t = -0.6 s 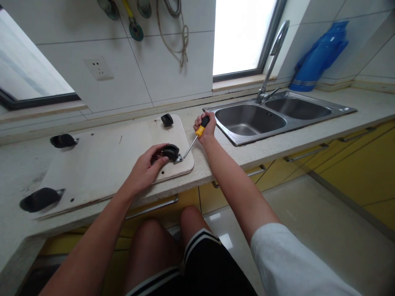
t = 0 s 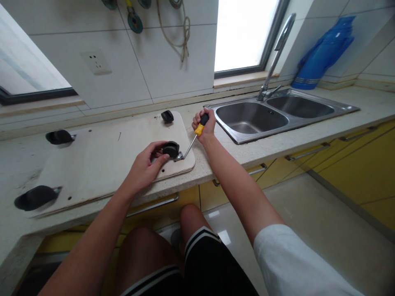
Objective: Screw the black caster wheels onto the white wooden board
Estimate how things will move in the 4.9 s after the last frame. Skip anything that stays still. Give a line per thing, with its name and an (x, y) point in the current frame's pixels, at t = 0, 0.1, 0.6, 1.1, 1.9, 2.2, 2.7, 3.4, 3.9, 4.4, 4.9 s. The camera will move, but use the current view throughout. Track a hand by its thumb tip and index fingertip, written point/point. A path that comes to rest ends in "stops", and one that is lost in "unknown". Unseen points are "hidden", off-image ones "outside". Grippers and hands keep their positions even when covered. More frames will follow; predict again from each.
left hand: (169, 154)/(168, 144) (169, 154)/(168, 144) (170, 154)/(168, 143) (170, 154)/(168, 143) (173, 156)/(167, 143) (174, 159)/(174, 144) (180, 159)/(176, 149) (180, 157)/(173, 147) stops
right hand: (205, 105)/(204, 115) (204, 107)/(204, 115) (206, 108)/(205, 115) (205, 107)/(205, 115) (199, 111)/(201, 118) (196, 114)/(199, 118) (195, 111)/(197, 117) (196, 113)/(196, 120) (196, 112)/(198, 118) (194, 112)/(196, 118) (200, 109)/(200, 116)

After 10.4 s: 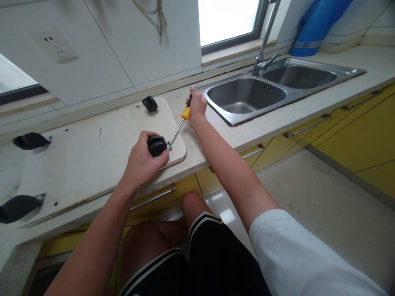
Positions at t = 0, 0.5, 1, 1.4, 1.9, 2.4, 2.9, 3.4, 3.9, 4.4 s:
yellow and black screwdriver: (186, 115) (185, 116) (185, 115) (190, 116) (183, 112) (149, 129) (147, 136) (153, 131) (154, 128) (157, 134)
right hand: (194, 80)/(192, 96) (194, 82)/(192, 97) (193, 79)/(192, 96) (198, 79)/(198, 93) (185, 68)/(187, 82) (123, 94)/(131, 100) (125, 125)/(156, 99) (145, 134)/(149, 104) (136, 118)/(156, 96) (161, 138)/(147, 126)

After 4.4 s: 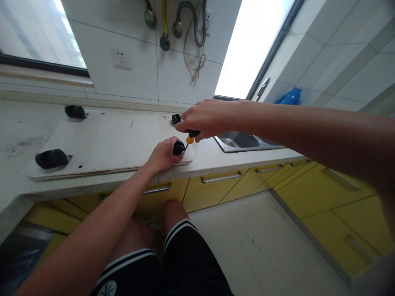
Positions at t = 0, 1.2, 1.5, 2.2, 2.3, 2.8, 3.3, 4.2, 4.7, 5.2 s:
yellow and black screwdriver: (190, 139) (195, 137) (196, 138) (191, 138) (193, 139) (204, 135) stops
left hand: (180, 154)/(179, 147) (181, 154)/(180, 148) (181, 154)/(180, 148) (180, 154)/(180, 148) (180, 154)/(180, 148) (180, 154)/(179, 147) (182, 152)/(179, 146) (83, 94)/(84, 101) (54, 137)/(54, 138) (48, 117)/(38, 121)
right hand: (193, 142)/(186, 133) (195, 138)/(200, 135) (201, 139)/(195, 135) (196, 135)/(195, 139) (195, 137)/(198, 135) (205, 138)/(212, 131) (200, 133)/(201, 137) (202, 133)/(205, 139) (199, 134)/(204, 139) (198, 132)/(204, 139)

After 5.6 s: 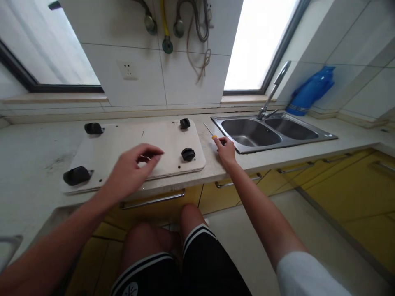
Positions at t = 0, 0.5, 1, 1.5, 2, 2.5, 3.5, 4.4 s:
small metal screw: (164, 153) (188, 157) (188, 157) (187, 159) (188, 159) (189, 159) (186, 158) (190, 161)
left hand: (161, 156)/(161, 155) (187, 159)/(187, 157) (189, 158)/(188, 157) (191, 161)/(188, 160) (188, 160)/(189, 161) (185, 164)/(190, 163) (187, 159)/(186, 159) (191, 164)/(188, 164)

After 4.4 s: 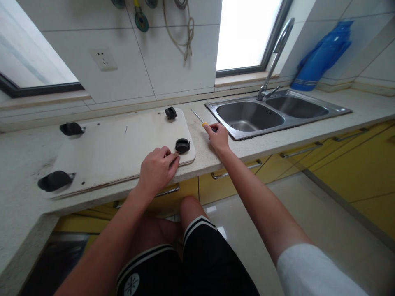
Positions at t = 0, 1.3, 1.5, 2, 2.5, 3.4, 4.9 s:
black caster wheel: (182, 146) (177, 145) (178, 146) (172, 148) stops
white wooden board: (122, 149) (122, 149) (122, 149) (122, 149) (122, 149) (149, 143) (148, 144)
left hand: (179, 157)/(178, 157) (180, 153)/(185, 140) (180, 154)/(186, 140) (181, 155)/(179, 139) (125, 144)/(125, 136) (73, 170)/(92, 162) (63, 131)/(59, 134)

